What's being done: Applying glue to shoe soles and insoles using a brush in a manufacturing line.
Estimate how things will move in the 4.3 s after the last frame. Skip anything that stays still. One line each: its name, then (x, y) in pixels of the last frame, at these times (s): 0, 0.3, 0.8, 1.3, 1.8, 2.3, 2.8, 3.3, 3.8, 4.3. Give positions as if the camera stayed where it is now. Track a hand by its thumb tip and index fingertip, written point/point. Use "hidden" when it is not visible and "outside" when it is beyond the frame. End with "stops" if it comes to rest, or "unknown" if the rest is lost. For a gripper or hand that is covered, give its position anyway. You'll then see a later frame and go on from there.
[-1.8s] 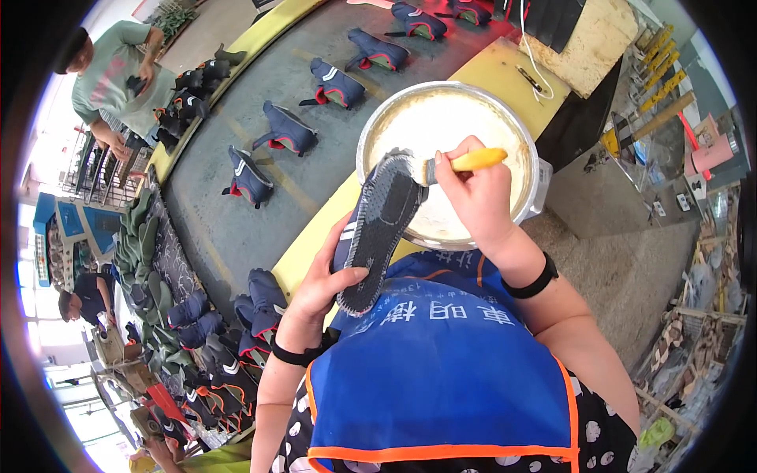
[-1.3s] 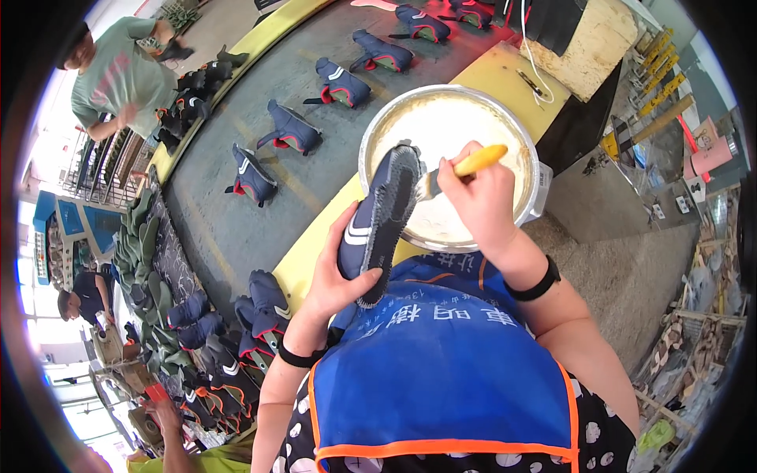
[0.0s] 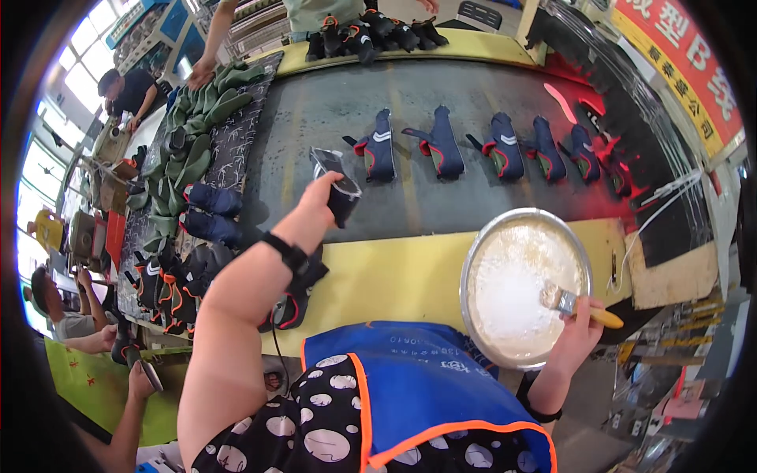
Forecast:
yellow-handled glue brush: (580, 306) (594, 310) (596, 291) (588, 289) (575, 305) (535, 305) (549, 304) (539, 336) (537, 335) (536, 313)
navy shoe with red trim: (336, 183) (320, 154) (341, 151) stops
navy shoe with red trim: (214, 199) (214, 199) (214, 199) (227, 195) (328, 179) (405, 286) (395, 280) (462, 329) (455, 331) hidden
left hand: (343, 174)/(345, 179) (334, 165)/(304, 149) (263, 180)/(260, 175) (225, 204)/(227, 188) (321, 194)/(324, 176) (385, 293)/(388, 244) (363, 293)/(380, 269) (423, 319)/(445, 293) (414, 316)/(441, 309) unknown
right hand: (585, 297)/(580, 302) (594, 298)/(591, 305) (600, 279)/(594, 281) (590, 276)/(585, 281) (573, 295)/(573, 293) (525, 301)/(531, 302) (540, 298)/(547, 298) (524, 323)/(534, 318) (517, 322)/(526, 315) (525, 301)/(527, 306)

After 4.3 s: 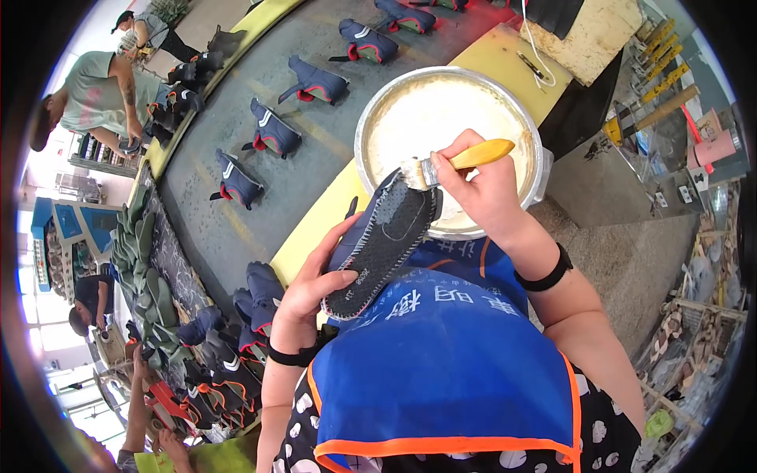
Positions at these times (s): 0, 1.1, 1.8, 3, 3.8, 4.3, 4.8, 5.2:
yellow-handled glue brush: (459, 161) (465, 177) (452, 123) (533, 100) (486, 150) (495, 131) (473, 199) (478, 155)
navy shoe with red trim: hidden (363, 215) (365, 232) (225, 196) stops
navy shoe with red trim: (265, 291) (265, 291) (265, 291) (265, 291) (317, 274) (314, 262) (387, 234) (387, 239)
right hand: (436, 159)/(445, 162) (427, 172)/(442, 183) (424, 125)/(438, 131) (532, 88)/(531, 100) (474, 148)/(480, 142) (470, 136)/(475, 132) (446, 203)/(445, 190) (454, 166)/(452, 154)

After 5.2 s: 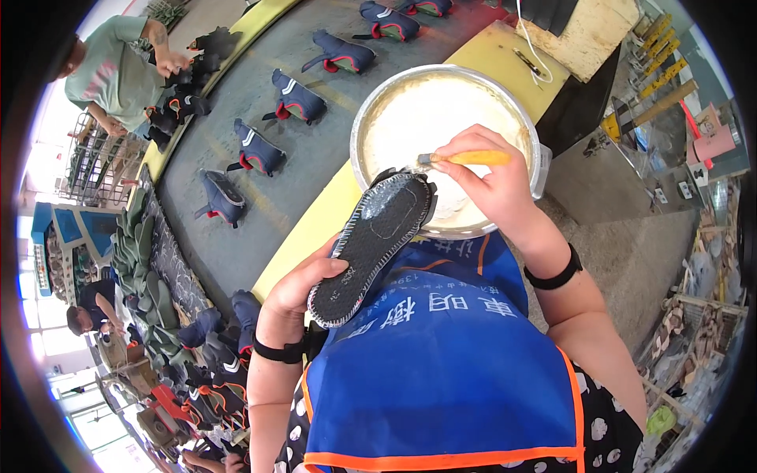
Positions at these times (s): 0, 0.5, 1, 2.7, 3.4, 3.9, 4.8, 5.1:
yellow-handled glue brush: (464, 158) (464, 153) (446, 161) (518, 134) (541, 103) (501, 86) (484, 136) (473, 145)
navy shoe with red trim: (371, 246) (365, 244) (365, 230) (280, 222) (219, 211) (227, 201) stops
navy shoe with red trim: (246, 317) (246, 317) (246, 317) (246, 317) (246, 317) (248, 325) (312, 261) (305, 247)
left hand: (342, 264)/(366, 230) (341, 274)/(353, 227) (350, 265)/(348, 214) (268, 248)/(285, 231) (236, 215)/(214, 225) (281, 315)/(246, 319) (312, 270)/(280, 257) (327, 278)/(280, 252)
right hand: (439, 170)/(436, 158) (432, 157)/(442, 159) (424, 156)/(440, 166) (498, 125)/(502, 128) (527, 90)/(526, 92) (494, 72)/(493, 69) (470, 137)/(476, 134) (463, 148)/(471, 142)

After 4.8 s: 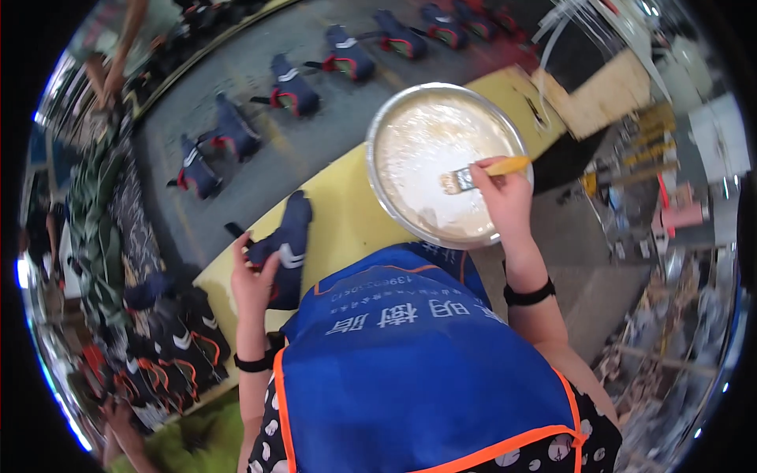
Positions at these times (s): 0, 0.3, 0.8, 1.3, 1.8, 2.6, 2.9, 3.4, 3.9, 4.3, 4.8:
yellow-handled glue brush: (485, 171) (471, 176) (497, 176) (475, 184) (478, 170) (437, 211) (466, 152) (461, 196) (437, 188) (525, 167) (532, 155)
navy shoe with red trim: (284, 248) (277, 233) (352, 226) (370, 233) (358, 235) (356, 212) (361, 228) (345, 221) (346, 232) (269, 184) (172, 190)
left hand: (282, 257)/(251, 236) (293, 269)/(252, 232) (335, 247)/(335, 206) (351, 248)/(359, 213) (339, 264)/(345, 213) (347, 251)/(334, 189) (347, 270)/(340, 199) (336, 262)/(327, 197) (328, 272)/(327, 205) (240, 203)/(270, 189) (182, 192)/(157, 196)
right hand: (472, 169)/(478, 167) (461, 177)/(469, 173) (475, 177)/(482, 166) (453, 188)/(457, 182) (452, 171)/(460, 174) (418, 200)/(429, 210) (447, 146)/(458, 157) (429, 188)/(444, 206) (414, 186)/(429, 196) (507, 152)/(507, 160) (525, 141)/(525, 154)

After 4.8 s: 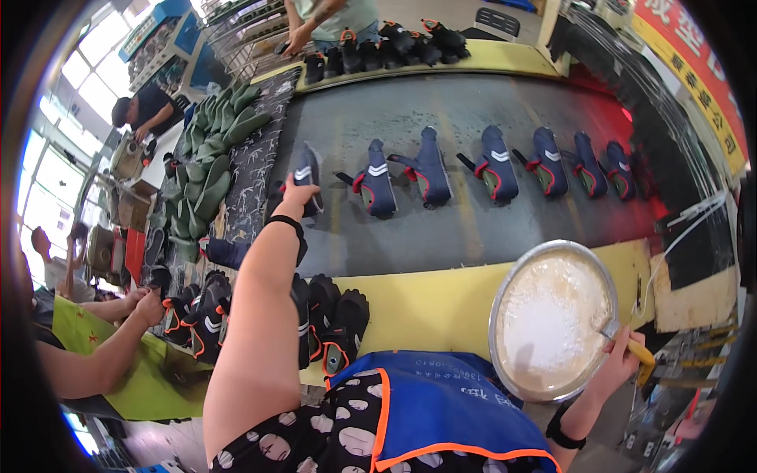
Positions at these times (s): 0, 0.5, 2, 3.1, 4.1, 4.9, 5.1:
yellow-handled glue brush: (625, 341) (627, 315) (557, 338) (541, 388) (579, 352) (533, 374) (568, 350)
navy shoe with red trim: (306, 177) (330, 181) stops
navy shoe with red trim: (227, 253) (227, 253) (441, 306) (508, 374) (496, 372) (490, 350) (492, 359)
left hand: (316, 188)/(289, 173) (229, 244)/(234, 225) (418, 345)/(407, 291) (457, 371)/(476, 328) (432, 378)/(465, 324) (442, 365)/(464, 305) (431, 370)/(465, 319)
right hand: (626, 327)/(620, 337) (633, 310)/(626, 319) (550, 336)/(557, 334) (535, 380)/(541, 375) (568, 341)/(570, 348) (529, 357)/(530, 372) (561, 338)/(562, 354)

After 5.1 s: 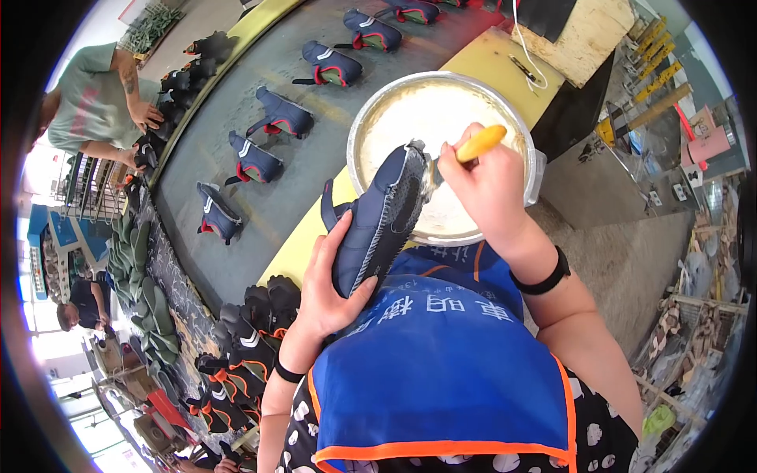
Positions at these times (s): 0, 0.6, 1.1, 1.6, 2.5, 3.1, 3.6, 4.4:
yellow-handled glue brush: (464, 153) (522, 162) (495, 178) (455, 177) (519, 115) (512, 118) (507, 129) (471, 145)
navy shoe with red trim: (378, 221) (357, 226) (342, 235) (339, 237) (202, 237) (208, 232) stops
black shoe with orange trim: (283, 300) (283, 300) (283, 300) (283, 300) (283, 300) (283, 300) (307, 286) (313, 250)
left hand: (368, 279)/(345, 213) (349, 282)/(338, 230) (340, 288)/(315, 233) (331, 289)/(313, 226) (215, 231)/(195, 241) (261, 251)/(249, 272) (343, 301)/(307, 300) (329, 272)/(299, 249)
right hand: (443, 149)/(461, 161) (489, 147)/(497, 150) (462, 160)/(473, 163) (413, 169)/(424, 161) (508, 105)/(513, 112) (504, 107)/(504, 113) (499, 114)/(499, 121) (453, 152)/(463, 146)

